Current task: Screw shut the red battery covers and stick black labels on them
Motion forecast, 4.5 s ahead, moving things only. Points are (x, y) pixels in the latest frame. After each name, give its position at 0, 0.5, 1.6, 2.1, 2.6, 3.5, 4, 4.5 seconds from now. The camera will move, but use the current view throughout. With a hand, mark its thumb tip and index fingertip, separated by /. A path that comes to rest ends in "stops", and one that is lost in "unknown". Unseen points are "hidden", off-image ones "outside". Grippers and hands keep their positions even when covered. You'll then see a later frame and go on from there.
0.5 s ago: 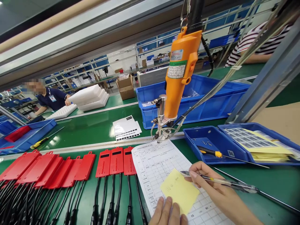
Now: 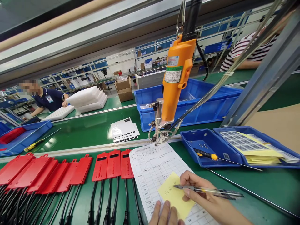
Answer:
black and clear pen: (208, 191) (208, 186) (200, 191) (202, 185) (202, 187) (205, 184) (208, 184) (199, 189)
yellow paper note: (177, 195) (177, 196) (174, 195) (177, 196) (176, 196) (177, 196) (169, 195) (162, 194)
white printed form sheet: (165, 182) (165, 182) (165, 182) (165, 182) (165, 182) (165, 182) (161, 184) (158, 185)
right hand: (182, 186)/(185, 190) (183, 186)/(192, 192) (182, 191)/(194, 198) (182, 185)/(193, 193) (184, 191)/(199, 195) (183, 182)/(197, 191) (184, 180)/(189, 190) (179, 185)/(180, 194)

